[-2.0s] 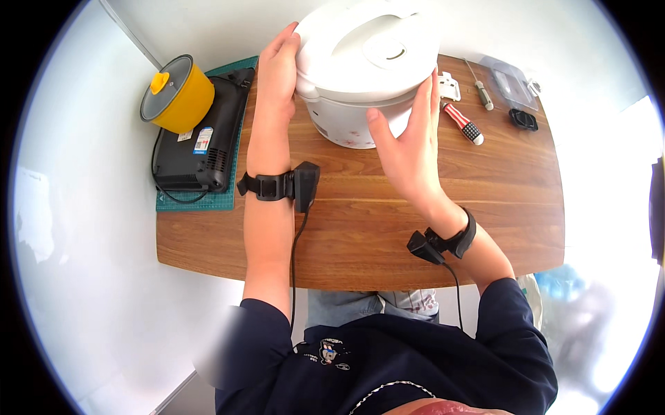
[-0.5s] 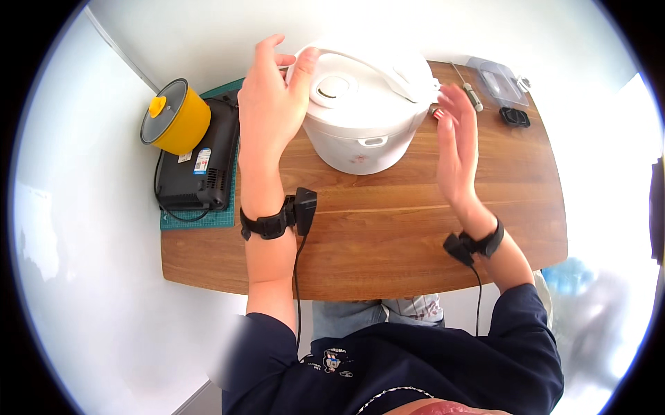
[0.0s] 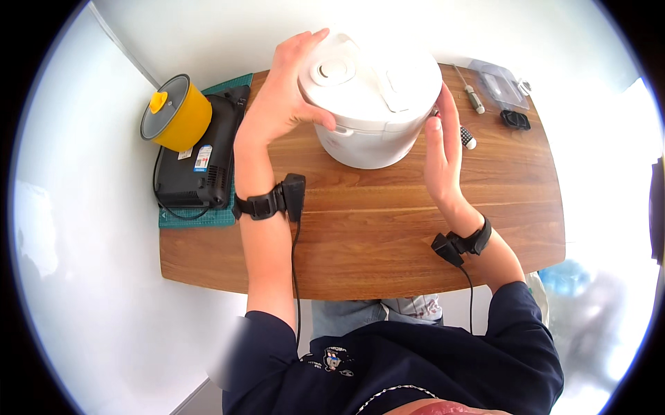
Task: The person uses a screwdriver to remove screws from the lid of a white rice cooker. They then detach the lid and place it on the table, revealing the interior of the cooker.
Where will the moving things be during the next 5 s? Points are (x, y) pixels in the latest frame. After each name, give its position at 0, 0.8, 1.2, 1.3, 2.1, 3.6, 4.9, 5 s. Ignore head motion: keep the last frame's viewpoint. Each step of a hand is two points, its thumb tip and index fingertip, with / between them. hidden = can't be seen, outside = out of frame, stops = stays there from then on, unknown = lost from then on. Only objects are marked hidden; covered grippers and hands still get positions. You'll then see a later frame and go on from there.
white rice cooker: (371, 102) (375, 131) stops
white outer lid cover: (370, 75) (365, 19) outside outside (351, 3) outside stops
stars-and-stripes screwdriver: (462, 134) (462, 134) (462, 134) (462, 134) (452, 125) hidden hidden hidden
left hand: (341, 135)/(324, 31) (275, 27)/(303, 9) outside/(301, 2) outside/(300, 1) outside/(300, 6) outside outside outside
right hand: (434, 115)/(444, 84) (439, 50)/(442, 26) (432, 15)/(426, 1) (433, 23)/(427, 11) (452, 140)/(455, 121) outside outside outside

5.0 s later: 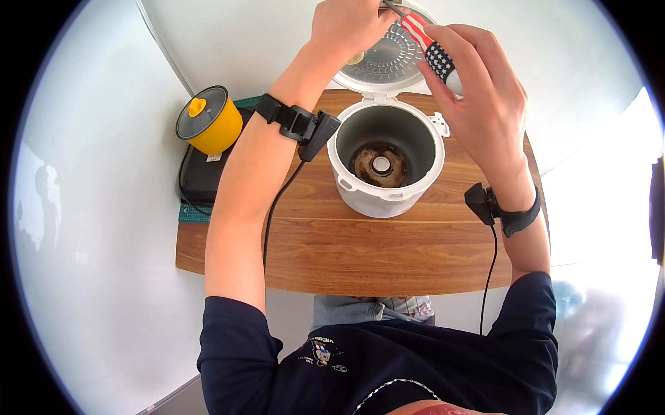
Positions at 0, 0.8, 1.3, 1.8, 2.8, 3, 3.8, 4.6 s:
stars-and-stripes screwdriver: (424, 39) (411, 15) hidden hidden hidden hidden outside (393, 15)
right hand: (427, 59)/(427, 31) outside outside outside outside outside (413, 22)/(440, 2) (434, 47)/(464, 26)

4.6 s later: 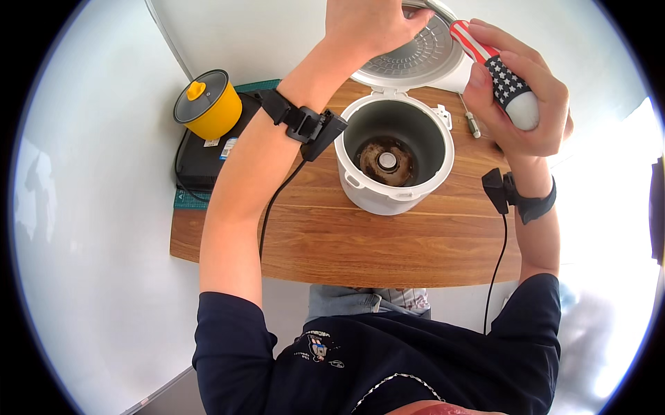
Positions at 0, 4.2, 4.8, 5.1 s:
white outer lid cover: (416, 48) (427, 81) (417, 91) (417, 95)
stars-and-stripes screwdriver: (482, 54) hidden (544, 215) (541, 205)
left hand: (425, 12)/outside (429, 79)/(446, 44) (413, 99)/(446, 78) (410, 105)/(445, 80)

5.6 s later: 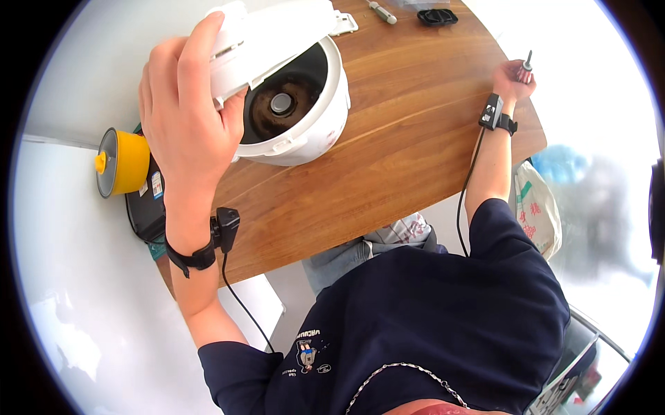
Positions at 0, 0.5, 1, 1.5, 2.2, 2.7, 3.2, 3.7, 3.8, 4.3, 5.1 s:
white outer lid cover: (265, 44) (264, 74) (267, 84) (267, 84) (267, 84) (267, 84) (267, 84) (270, 81) (269, 80) (272, 79) (271, 72)
stars-and-stripes screwdriver: (526, 68) (532, 79) (526, 77) (521, 75) (514, 69) (471, 56) (427, 60) (412, 62) (410, 61) (358, 71) (358, 71)
left hand: (227, 78)/(228, 17) (295, 138)/(276, 69) (310, 140)/(303, 95) (468, 115)/(467, 107) (387, 39)/(385, 36) (431, 75)/(435, 66) (372, 143)/(377, 88) (267, 161)/(254, 61) (266, 160)/(253, 59) (261, 151)/(246, 64) (209, 99)/(180, 73)
right hand: (533, 77)/(527, 71) (536, 85)/(533, 83) (535, 84)/(530, 79) (530, 78)/(524, 76) (523, 72)/(518, 68) (490, 45)/(484, 48) (442, 48)/(440, 46) (420, 66)/(426, 54) (418, 65)/(423, 51) (346, 101)/(326, 34) (286, 103)/(277, 22)

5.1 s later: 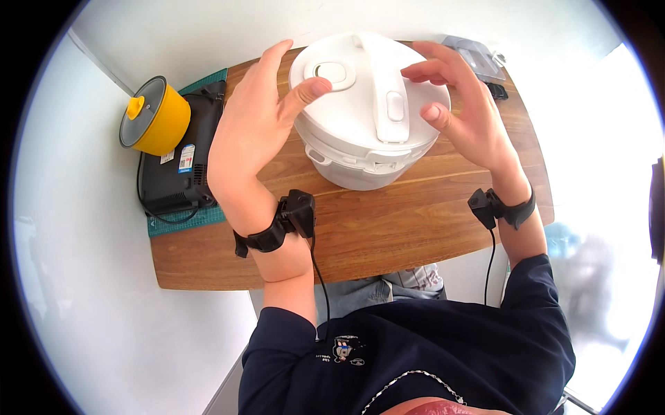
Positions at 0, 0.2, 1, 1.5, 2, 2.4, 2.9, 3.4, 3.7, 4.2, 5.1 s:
white outer lid cover: (369, 91) (371, 91) (518, 66) (486, 80) (256, 31) (228, 47) (256, 64) (265, 71) (263, 74) (269, 60) (269, 60)
left hand: (335, 85)/(293, 48) (340, 71)/(306, 53) (311, 25)/(308, 4) (387, 40)/(372, 16) (194, 56)/(200, 51) (213, 69)/(206, 74) (239, 83)/(243, 85) (246, 93)/(252, 93) (244, 91)/(240, 108) (266, 38)/(247, 41) (294, 66)/(295, 61)
right hand: (408, 123)/(414, 52) (372, 97)/(391, 37) (531, 49)/(495, 10) (491, 89)/(446, 58) (486, 48)/(454, 26) (467, 66)/(455, 54) (441, 74)/(432, 63) (419, 84)/(411, 70) (391, 156)/(381, 138) (377, 164)/(388, 157) (436, 81)/(434, 80)

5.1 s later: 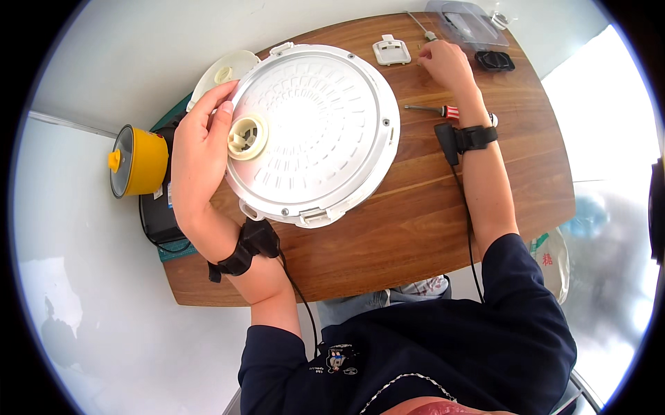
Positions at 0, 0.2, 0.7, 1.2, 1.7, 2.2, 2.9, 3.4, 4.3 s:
left hand: (228, 100)/(234, 87) (229, 99)/(236, 87) (228, 101)/(235, 89) (202, 125)/(207, 111) (196, 133)/(199, 121) (196, 132)/(198, 119) (205, 126)/(206, 111) (209, 116)/(210, 103) (212, 93)/(233, 86)
right hand: (425, 58)/(423, 56) (421, 61)/(419, 59) (464, 16)/(464, 16) (419, 36)/(417, 32) (343, 65)/(342, 65) (355, 46)/(353, 46) (401, 27)/(401, 25) (386, 17)/(384, 13) (456, 95)/(455, 73)

